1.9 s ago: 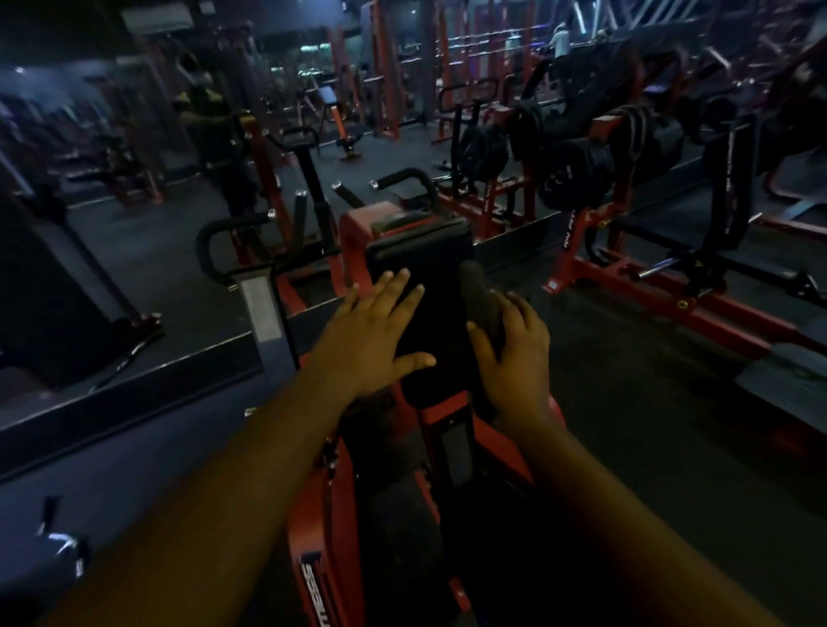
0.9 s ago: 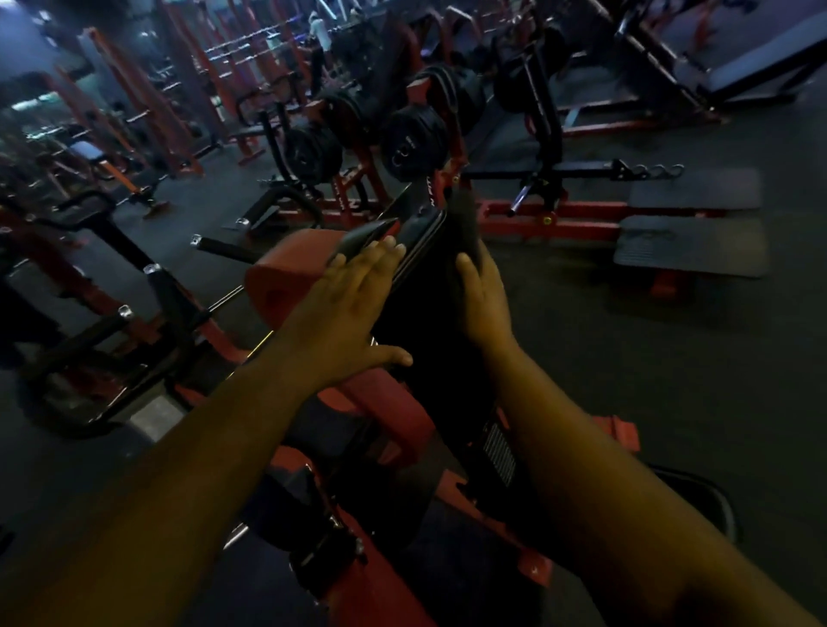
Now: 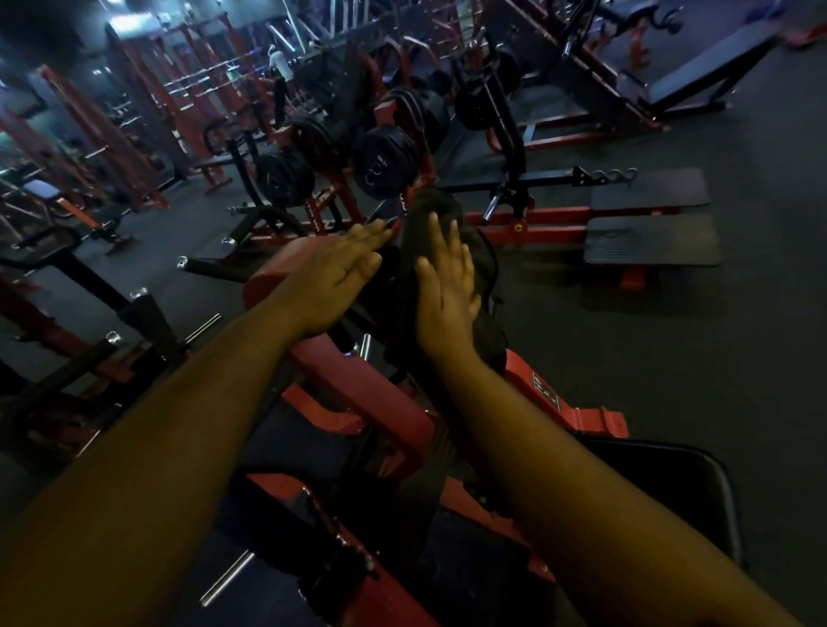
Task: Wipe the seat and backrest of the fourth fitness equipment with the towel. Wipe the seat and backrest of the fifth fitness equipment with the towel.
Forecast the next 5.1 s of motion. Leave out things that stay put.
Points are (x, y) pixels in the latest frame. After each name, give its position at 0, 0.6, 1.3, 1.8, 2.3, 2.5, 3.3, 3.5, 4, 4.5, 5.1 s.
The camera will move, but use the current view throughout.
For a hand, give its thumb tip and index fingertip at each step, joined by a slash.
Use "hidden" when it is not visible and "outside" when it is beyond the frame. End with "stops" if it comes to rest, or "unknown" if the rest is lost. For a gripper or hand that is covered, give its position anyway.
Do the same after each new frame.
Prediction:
green and dark gray towel: (426, 252) (481, 344) (495, 379) (483, 412) (427, 486) outside hidden hidden hidden hidden hidden
left hand: (378, 257)/(387, 229) (430, 279)/(416, 223) (426, 275)/(410, 225) (420, 344)/(371, 273) (425, 544)/(337, 469) outside unknown
right hand: (425, 257)/(437, 217) (477, 331)/(493, 309) (486, 352)/(499, 347) (486, 422)/(484, 380) (432, 522)/(414, 445) outside/(381, 581) unknown

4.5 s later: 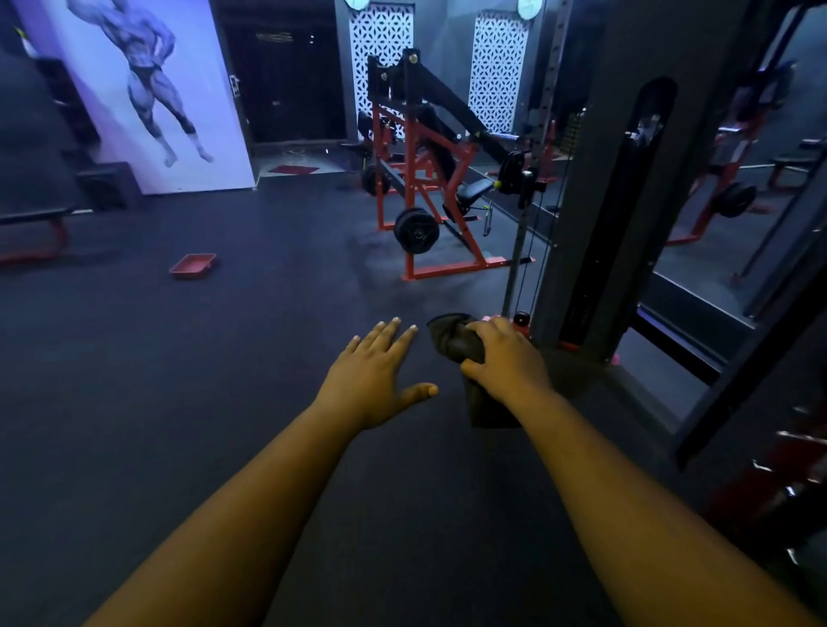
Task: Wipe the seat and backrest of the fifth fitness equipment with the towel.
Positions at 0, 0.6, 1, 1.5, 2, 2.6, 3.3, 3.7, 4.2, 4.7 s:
green and dark gray towel: (468, 354) (390, 256) (404, 221) (405, 191) (416, 174) (448, 162) (488, 151) (517, 148) (548, 136) (575, 135)
left hand: (430, 380)/(408, 316) (352, 257)/(349, 224) (372, 217)/(369, 193) (380, 187)/(378, 170) (393, 167)/(394, 153) (428, 156)/(430, 145) (471, 146)/(478, 138) (502, 141)/(509, 133) (535, 130)/(542, 122) (561, 131)/(565, 124)
right hand: (459, 359)/(467, 322) (384, 255)/(395, 236) (398, 220)/(408, 205) (401, 192)/(410, 180) (413, 174)/(422, 165) (445, 162)/(453, 155) (485, 151)/(494, 147) (514, 148)/(523, 144) (545, 136)/(554, 131) (572, 136)/(579, 132)

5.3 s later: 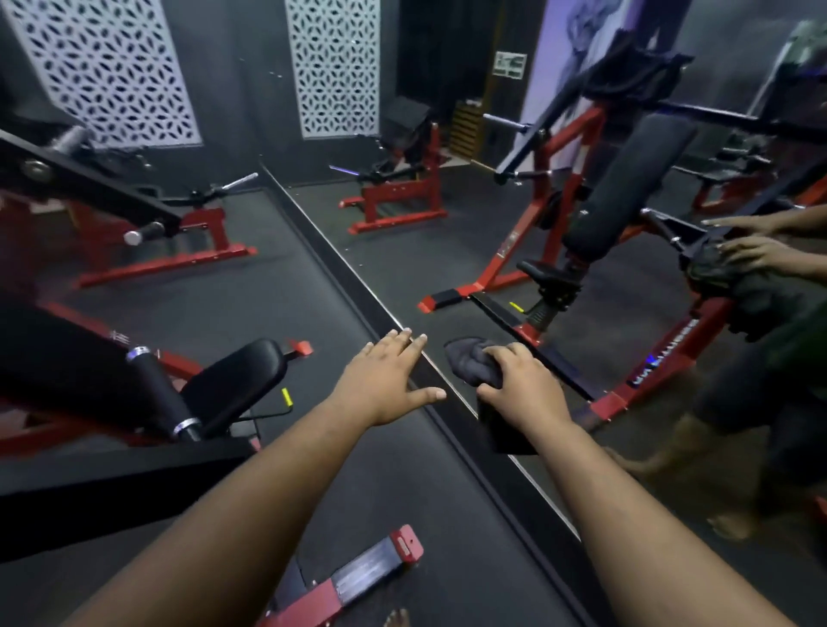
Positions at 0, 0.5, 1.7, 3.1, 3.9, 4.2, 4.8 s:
green and dark gray towel: (483, 378) (401, 291) (275, 271) (226, 264) (245, 270) stops
left hand: (444, 389)/(422, 330) (364, 306)/(338, 274) (257, 248)/(255, 245) (180, 271)/(188, 274) (226, 268)/(195, 274) (222, 271)/(190, 266) (212, 277)/(190, 268)
right hand: (480, 388)/(483, 356) (398, 294)/(395, 274) (270, 256)/(248, 247) (199, 237)/(199, 235) (210, 250)/(203, 255) (218, 255)/(205, 258) (212, 245)/(207, 245)

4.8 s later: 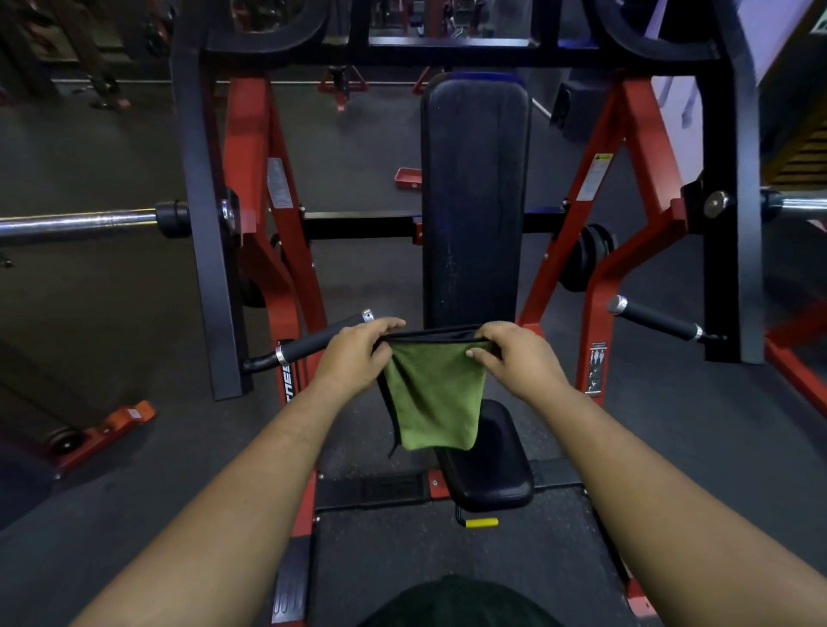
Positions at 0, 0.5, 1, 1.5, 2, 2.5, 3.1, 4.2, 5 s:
green and dark gray towel: (435, 388) (439, 349) (432, 400) (439, 389) (473, 404) (553, 408) (506, 446) (487, 414) (473, 411)
left hand: (381, 346)/(400, 322) (390, 271)/(384, 246) (397, 376)/(379, 373) (397, 384)/(395, 353) (436, 374)/(428, 370) (488, 440)/(472, 433) (466, 444)/(448, 433) stops
right hand: (470, 349)/(476, 344) (454, 351)/(455, 337) (457, 386)/(472, 370) (483, 378)/(481, 353) (494, 375)/(502, 367) (538, 423)/(540, 412) (492, 449)/(501, 428) (464, 413)/(456, 402) (455, 418)/(452, 396)

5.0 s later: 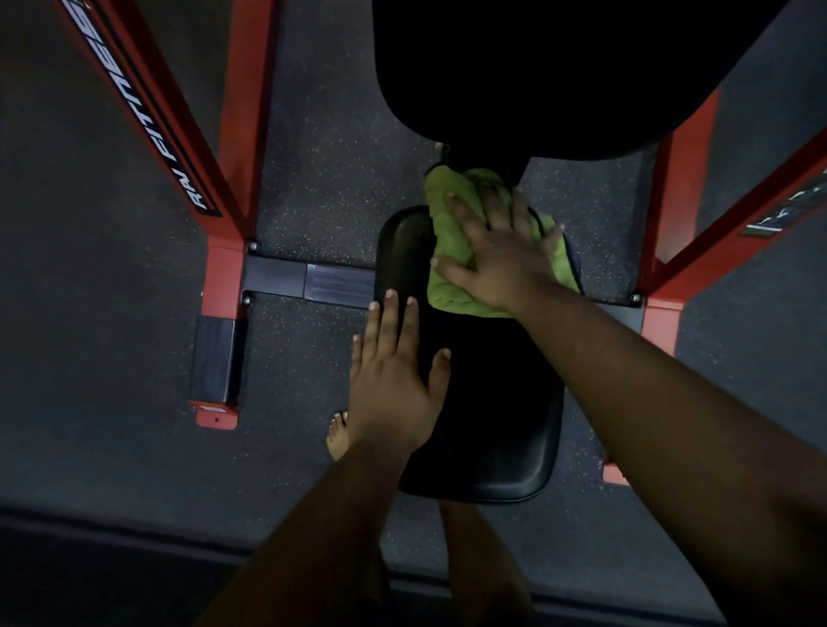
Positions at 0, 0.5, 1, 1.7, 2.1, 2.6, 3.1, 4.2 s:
green and dark gray towel: (488, 252) (466, 245) (530, 319) (472, 321) (424, 302) (522, 446) (421, 340) (669, 597)
left hand: (438, 349)/(405, 300) (438, 348)/(405, 299) (439, 349)/(406, 299) (419, 428)/(384, 377) (397, 457)/(369, 402) (381, 457)/(366, 400) (386, 459)/(348, 413) outside/(447, 478)
right hand: (440, 261)/(452, 200) (433, 249)/(416, 214) (508, 348)/(512, 296) (432, 330)/(429, 272) (393, 332)/(384, 282) (485, 495)/(492, 423) (367, 367)/(357, 316) outside/(714, 532)

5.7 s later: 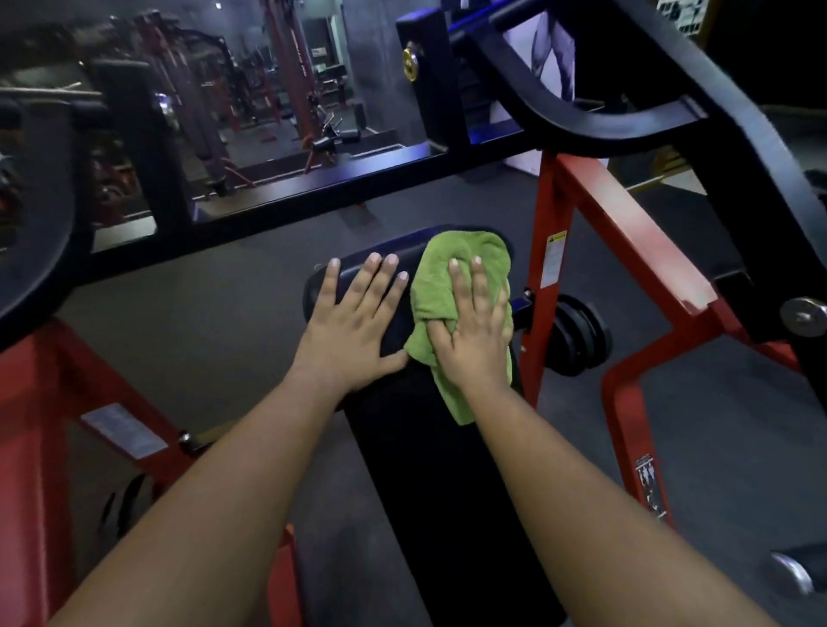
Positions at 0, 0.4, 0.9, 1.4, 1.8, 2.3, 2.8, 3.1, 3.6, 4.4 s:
green and dark gray towel: (460, 308) (479, 338) (495, 394) (477, 360) (505, 454) (542, 542) (529, 516) (551, 611) (510, 484) (379, 275)
left hand: (409, 346)/(396, 268) (409, 345)/(399, 269) (411, 346)/(403, 271) (413, 346)/(409, 276) (423, 362)/(432, 303) (472, 482)/(499, 424) (476, 484)/(502, 423) (477, 487)/(502, 425) (462, 455)/(480, 402) (394, 397)/(362, 338)
right hand: (436, 325)/(457, 267) (471, 310)/(488, 270) (496, 391)/(518, 355) (453, 365)/(494, 331) (487, 415)/(526, 398) (539, 528)/(569, 530) (521, 517)/(561, 499) (554, 588)/(554, 604) (486, 473)/(523, 443) (349, 279)/(331, 232)

